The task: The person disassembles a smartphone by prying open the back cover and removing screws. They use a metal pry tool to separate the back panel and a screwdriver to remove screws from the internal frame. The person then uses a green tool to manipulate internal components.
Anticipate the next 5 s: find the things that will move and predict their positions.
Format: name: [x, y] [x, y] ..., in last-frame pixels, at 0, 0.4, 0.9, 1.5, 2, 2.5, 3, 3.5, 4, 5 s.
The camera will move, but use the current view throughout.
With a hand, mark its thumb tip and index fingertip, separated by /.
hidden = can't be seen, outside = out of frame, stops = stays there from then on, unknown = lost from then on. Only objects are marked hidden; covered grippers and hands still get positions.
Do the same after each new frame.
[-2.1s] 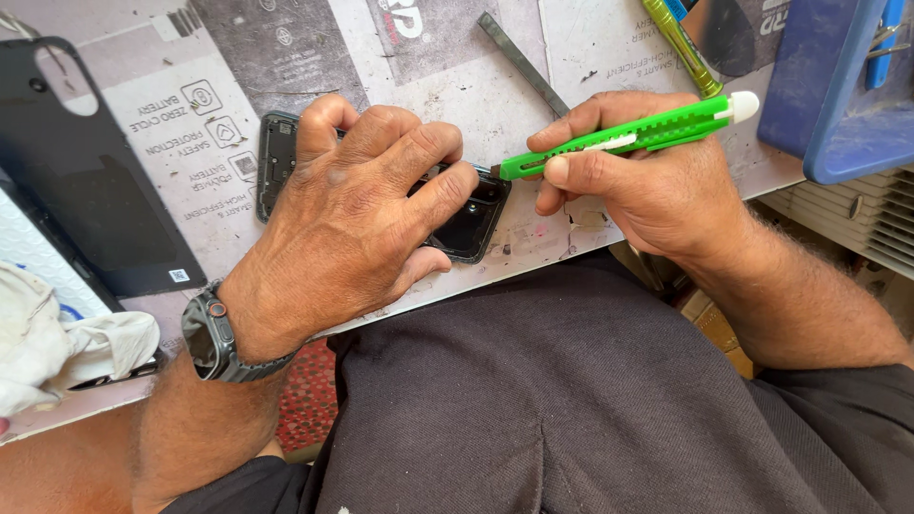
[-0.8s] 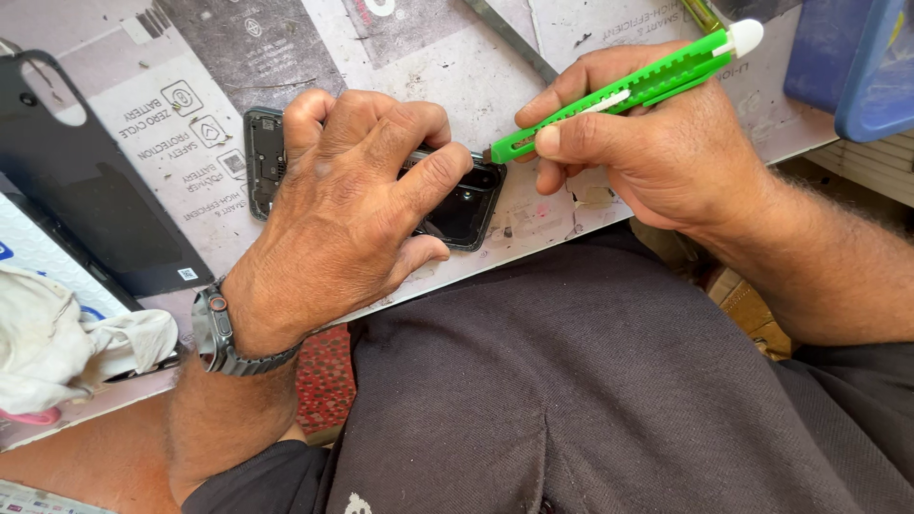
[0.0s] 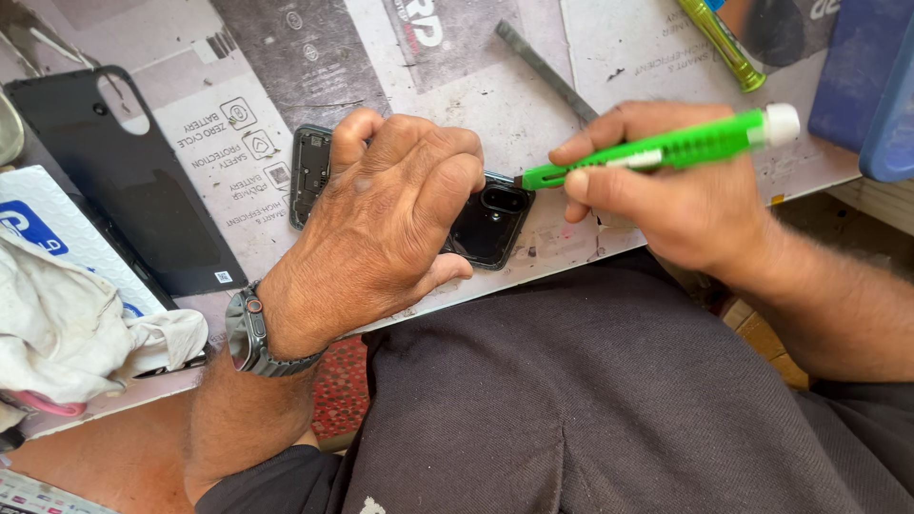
opened smartphone: [411, 197] [404, 197] [409, 200] [402, 211] [404, 240] [334, 368] [348, 326] [376, 254] [408, 211] [383, 246]
green utility knife: [657, 150] [653, 199] [658, 226] [616, 124] [618, 150] [621, 185] stops
metal tweezers: [560, 86] [560, 86] [560, 86] [560, 86] [571, 128] [686, 113] [441, 316] [437, 275] [440, 244] [402, 75]
left hand: [470, 286]/[482, 186] [472, 290]/[482, 182] [468, 288]/[470, 208] [462, 286]/[472, 212] [448, 308]/[492, 245] [255, 384]/[144, 387] [254, 336]/[200, 351] [197, 336]/[149, 362] [272, 308]/[212, 313] [351, 249]/[319, 287]
right hand: [577, 181]/[564, 159] [572, 204]/[564, 180] [593, 171]/[592, 163] [582, 166]/[573, 138] [616, 102]/[598, 80] [751, 37]/[713, 65] [420, 298]/[463, 219] [457, 248]/[477, 177] [450, 222]/[507, 151] [421, 88]/[491, 66]

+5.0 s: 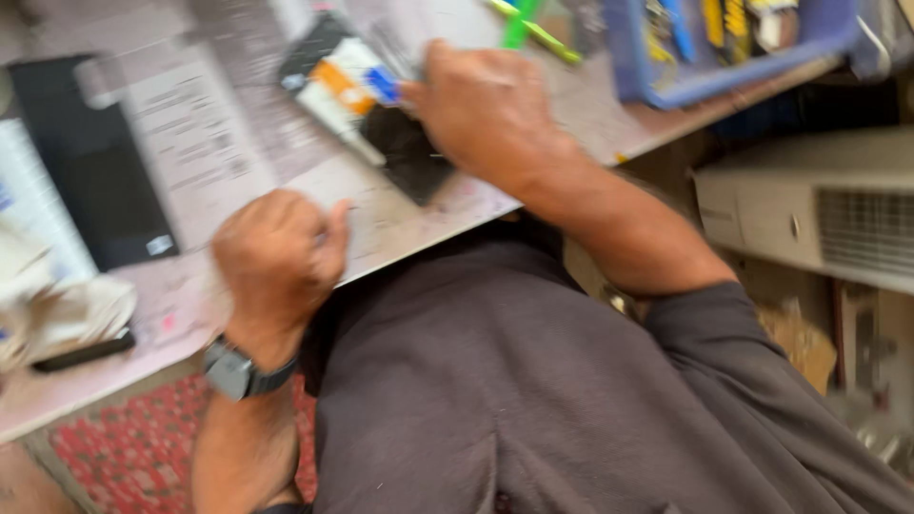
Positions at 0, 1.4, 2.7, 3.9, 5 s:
metal tweezers: [397, 54] [429, 159] stops
left hand: [347, 205]/[319, 231] [360, 225]/[332, 243] [344, 245]/[285, 216] [330, 241]/[265, 217] [335, 235]/[241, 208]
right hand: [404, 87]/[445, 78] outside unknown

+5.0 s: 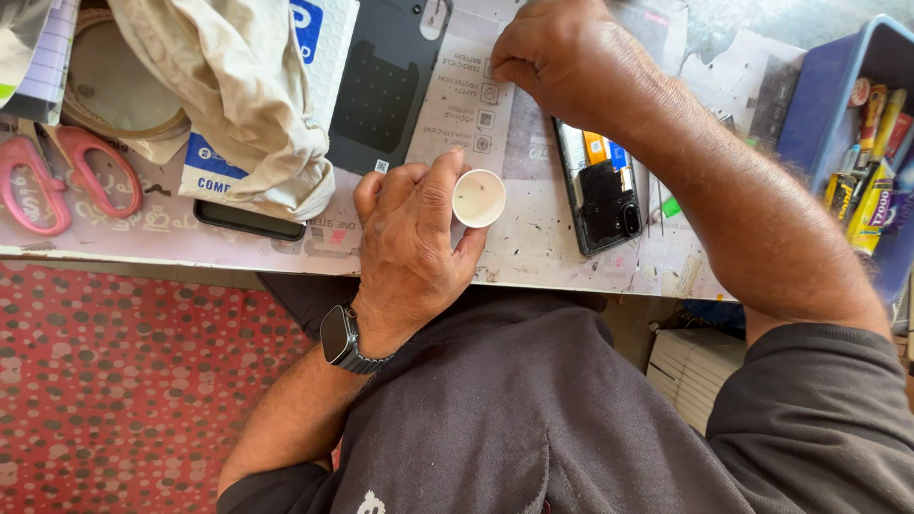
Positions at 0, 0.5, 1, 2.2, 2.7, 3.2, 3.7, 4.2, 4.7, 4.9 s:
right hand: [498, 73]/[502, 63] [509, 103]/[515, 111] [508, 113]/[509, 102] [507, 80]/[513, 74] [517, 84]/[514, 77] [513, 86]/[515, 84] [507, 87]/[520, 93] [493, 181]/[483, 174] [462, 87]/[464, 88] [461, 83]/[475, 83]

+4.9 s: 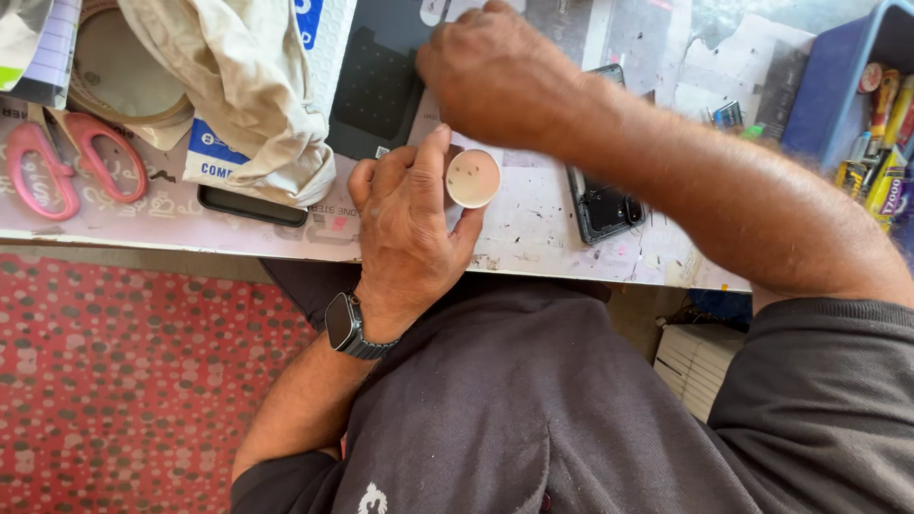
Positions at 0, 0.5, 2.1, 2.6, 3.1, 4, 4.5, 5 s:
opened smartphone: [600, 167] [600, 167] [600, 167] [600, 167] [566, 163] [557, 157] [565, 165] [559, 169]
metal tweezers: [637, 169] [637, 169] [637, 169] [637, 169] [863, 169] [767, 202] [715, 209] [680, 216]
right hand: [456, 72]/[469, 72] [486, 93]/[494, 88] [676, 212]/[702, 206] [655, 179]/[670, 158] [693, 169]/[687, 164] [632, 232]/[666, 219] [614, 235]/[638, 224] [602, 238]/[631, 226]

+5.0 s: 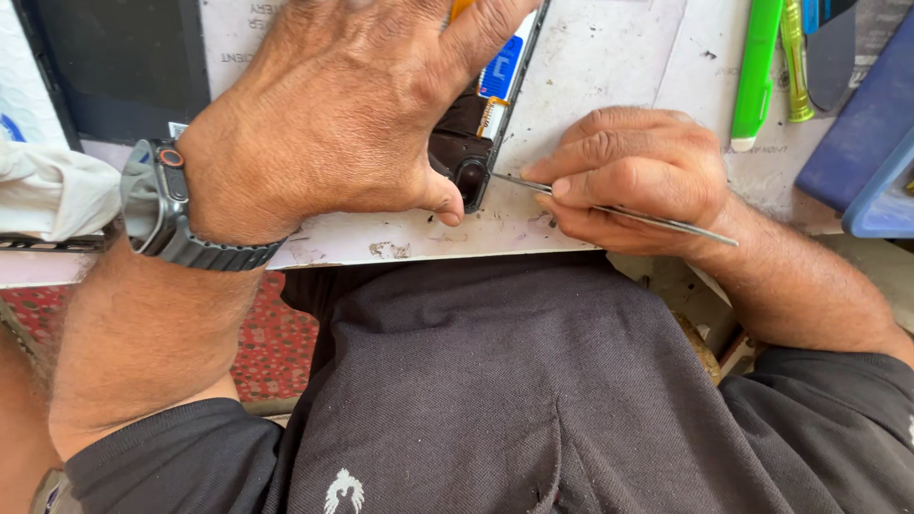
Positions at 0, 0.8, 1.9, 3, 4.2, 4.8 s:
opened smartphone: [485, 81] [466, 87] [481, 89] [488, 86] stops
metal tweezers: [614, 210] [615, 205] [634, 190] [644, 209] [643, 195] [641, 224]
right hand: [537, 197]/[569, 189] [535, 204]/[565, 199] [548, 173]/[586, 179] [541, 189]/[573, 191] [541, 186]/[578, 190] [544, 195]/[573, 197]

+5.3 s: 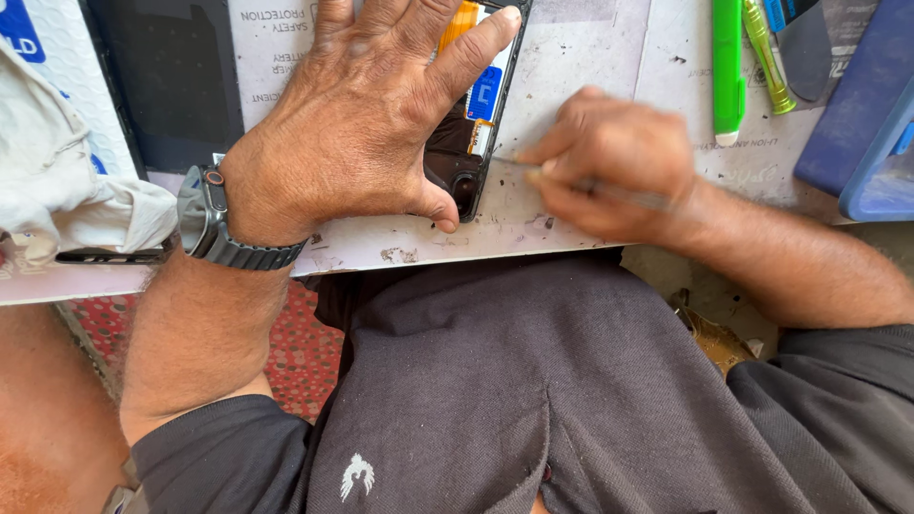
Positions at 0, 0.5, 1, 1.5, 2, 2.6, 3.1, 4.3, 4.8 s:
opened smartphone: [460, 101] [453, 102] [441, 108] [439, 102] [438, 97] [439, 80] [433, 78] [450, 94] [461, 129]
metal tweezers: [600, 187] [676, 171] [488, 190] [594, 224] [576, 204] [644, 177] [645, 120] [603, 186] [658, 117]
right hand: [527, 177]/[558, 184] [545, 180]/[560, 159] [499, 168]/[508, 155] [552, 227]/[552, 213] [520, 201]/[544, 194] [591, 177]/[622, 158] [593, 139]/[597, 129] [552, 175]/[574, 161] [637, 105]/[634, 92]

